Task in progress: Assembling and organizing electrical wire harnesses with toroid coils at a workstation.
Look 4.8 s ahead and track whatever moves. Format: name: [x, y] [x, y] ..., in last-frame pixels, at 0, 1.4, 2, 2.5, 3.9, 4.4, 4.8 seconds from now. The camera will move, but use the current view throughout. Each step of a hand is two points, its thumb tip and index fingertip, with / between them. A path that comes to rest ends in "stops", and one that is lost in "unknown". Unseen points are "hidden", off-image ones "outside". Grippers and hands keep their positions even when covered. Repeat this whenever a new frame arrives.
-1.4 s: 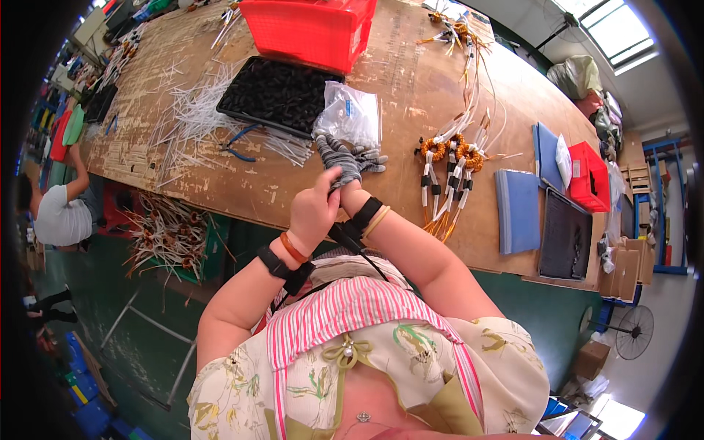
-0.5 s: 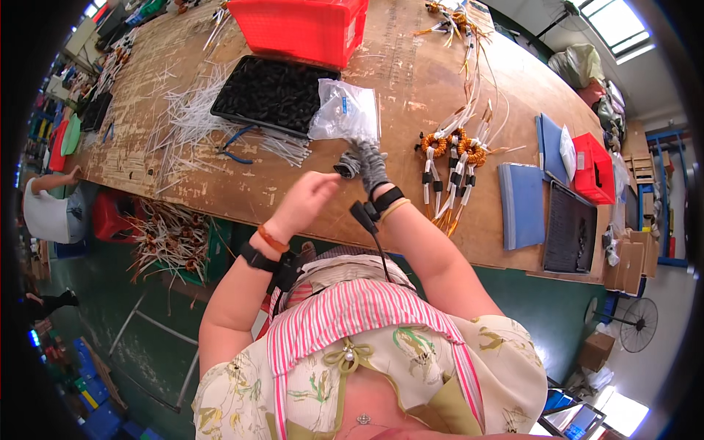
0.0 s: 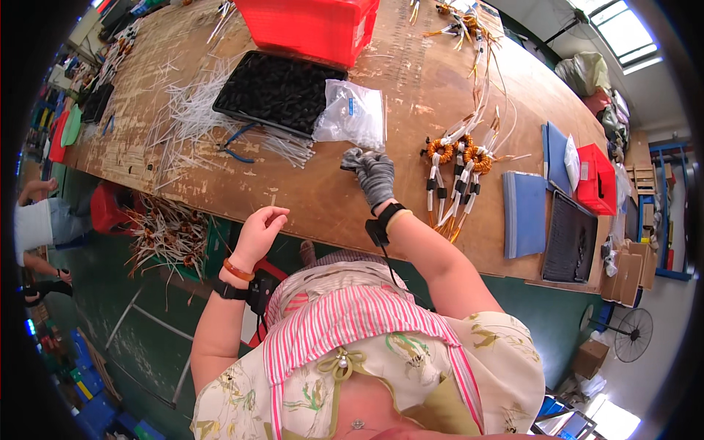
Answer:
left hand: [290, 214]/[294, 211] [297, 210]/[299, 213] [288, 191]/[293, 183] [291, 176]/[294, 195] [296, 169]/[290, 148] [304, 183]/[294, 180] [308, 194]/[302, 191]
right hand: [369, 161]/[373, 153] [313, 210]/[309, 203] [297, 232]/[302, 229] [293, 245]/[297, 239] [289, 190]/[293, 193] [287, 205]/[280, 190] [290, 216]/[283, 206]

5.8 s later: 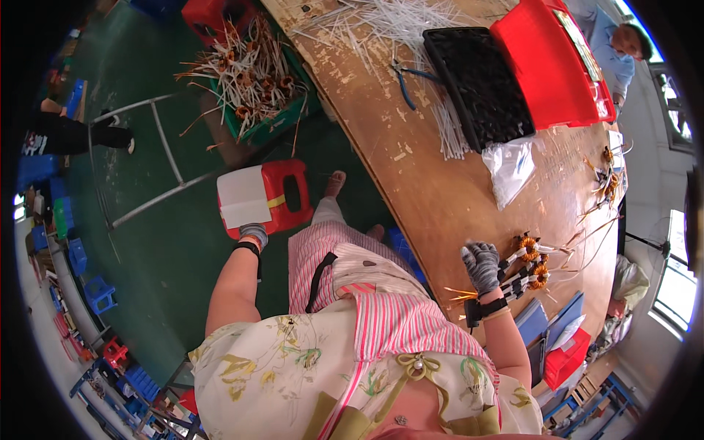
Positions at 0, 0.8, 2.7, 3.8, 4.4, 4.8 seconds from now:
red plastic stool with white seat cover: [264, 198] [276, 177] hidden hidden hidden hidden
copper toroid coil with white-sleeved leads: hidden hidden hidden hidden [229, 59] [327, 73]
left hand: [266, 231]/[263, 228] [290, 214]/[294, 206] [304, 107]/[313, 109] [274, 79]/[276, 85] [219, 65]/[219, 53] [309, 69]/[331, 55]

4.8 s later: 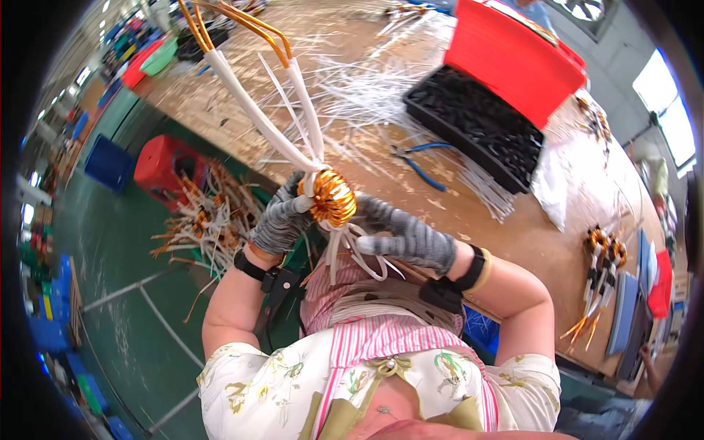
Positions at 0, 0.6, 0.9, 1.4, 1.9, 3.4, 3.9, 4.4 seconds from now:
blue-handled cutting pliers: [416, 158] [416, 158] [416, 158] [418, 154] [404, 129] [393, 161] [384, 158] [395, 159]
copper toroid coil with white-sleeved leads: [330, 198] [335, 160] [326, 164] [337, 166] [334, 169] [330, 174] [329, 174] [321, 168]
left hand: [306, 203]/[320, 172] [350, 174]/[344, 151] [332, 172]/[319, 147] [344, 175]/[333, 147] [342, 178]/[332, 152] [338, 182]/[328, 155] [339, 184]/[329, 155] [337, 176]/[324, 152]
right hand: [363, 238]/[355, 201] [347, 200]/[341, 184] [411, 172]/[417, 136] [423, 170]/[428, 158] [396, 131]/[390, 124] [400, 177]/[395, 152] [387, 170]/[383, 153] [392, 165]/[385, 166]

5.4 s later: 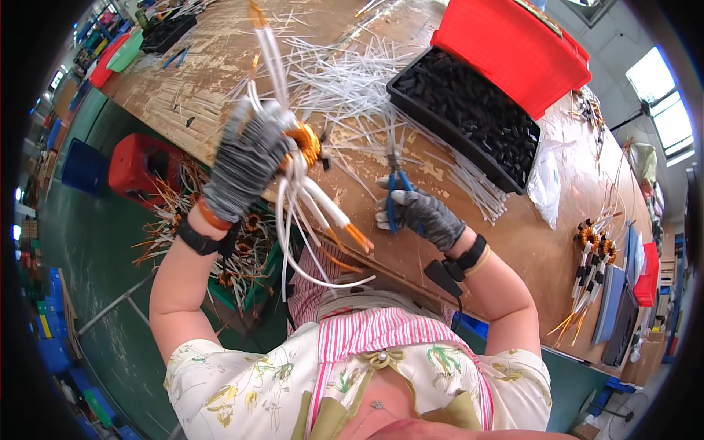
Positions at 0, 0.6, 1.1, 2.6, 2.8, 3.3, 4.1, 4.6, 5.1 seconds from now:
blue-handled cutting pliers: [395, 181] [396, 163] [328, 204] [396, 160] [365, 159] [354, 154] [351, 159] [373, 151] [386, 158]
copper toroid coil with white-sleeved leads: [301, 146] [261, 170] [283, 172] [296, 168] [300, 166] [302, 163] [304, 160] [303, 160] [307, 166]
left hand: [282, 154]/[285, 139] [274, 175]/[252, 155] [299, 180]/[281, 159] [308, 177]/[294, 156] [311, 174]/[297, 154] [313, 175]/[300, 152] [312, 171]/[300, 152] [312, 169]/[301, 150] [306, 176]/[296, 154]
right hand: [399, 194]/[382, 186] [398, 173]/[375, 157] [333, 237]/[311, 202] [411, 174]/[407, 146] [385, 176]/[377, 146] [368, 163]/[356, 139] [359, 172]/[350, 144] [365, 163]/[362, 146] [345, 190]/[334, 155]

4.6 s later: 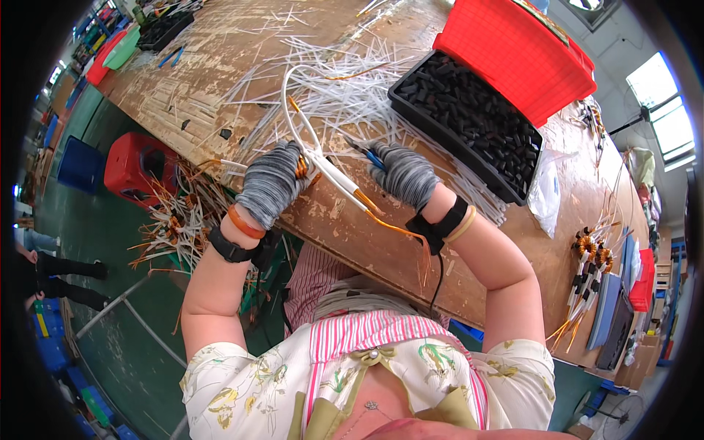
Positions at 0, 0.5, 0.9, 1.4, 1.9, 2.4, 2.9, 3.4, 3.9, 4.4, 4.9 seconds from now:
copper toroid coil with white-sleeved leads: [300, 166] [304, 173] [333, 227] [332, 227] [242, 182] [259, 171] [329, 186] [327, 184] [324, 179] [324, 178] [342, 179]
left hand: [310, 176]/[298, 156] [304, 183]/[294, 159] [328, 244]/[324, 229] [317, 255]/[310, 230] [262, 226]/[252, 211] [285, 194]/[287, 184] [350, 225]/[344, 210] [392, 213]/[402, 201] [392, 186]/[399, 183] [384, 170]/[391, 177] [393, 178]/[396, 183]
right hand: [364, 171]/[362, 152] [344, 200]/[333, 164] [314, 191]/[308, 155] [362, 124]/[335, 160] [443, 83]/[403, 74] [372, 270]/[369, 250] [447, 261]/[442, 259] [489, 258]/[486, 249] [540, 229]/[529, 222] [493, 217]/[486, 186] [533, 227]/[500, 232]

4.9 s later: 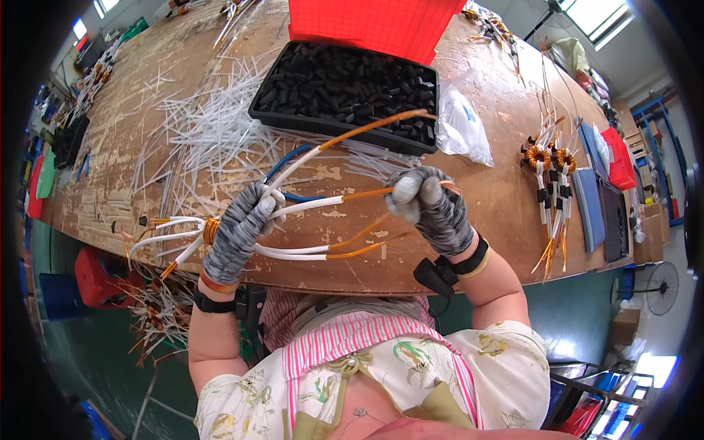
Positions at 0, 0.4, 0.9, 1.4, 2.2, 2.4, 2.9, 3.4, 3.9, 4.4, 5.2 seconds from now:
handful of short black sleeves: hidden hidden hidden hidden [413, 99] [406, 103] [437, 162] [416, 177] [434, 167] [434, 154] [447, 159]
left hand: [269, 198]/[279, 200] [269, 204]/[276, 201] [270, 206]/[277, 203] [274, 208]/[280, 207] [272, 209]/[281, 206] [273, 210]/[281, 207] [268, 203]/[278, 206] [273, 208]/[283, 211] [282, 207]/[293, 209] [272, 199]/[282, 205] [270, 199]/[280, 203]
right hand: [430, 179]/[400, 199] [528, 133]/[508, 159] [407, 131]/[391, 107] [403, 115]/[395, 110] [408, 80]/[405, 82] [405, 84]/[399, 89] [448, 141]/[424, 142] [438, 167]/[403, 159] [453, 140]/[428, 139] [420, 151]/[418, 133] [459, 131]/[440, 130]

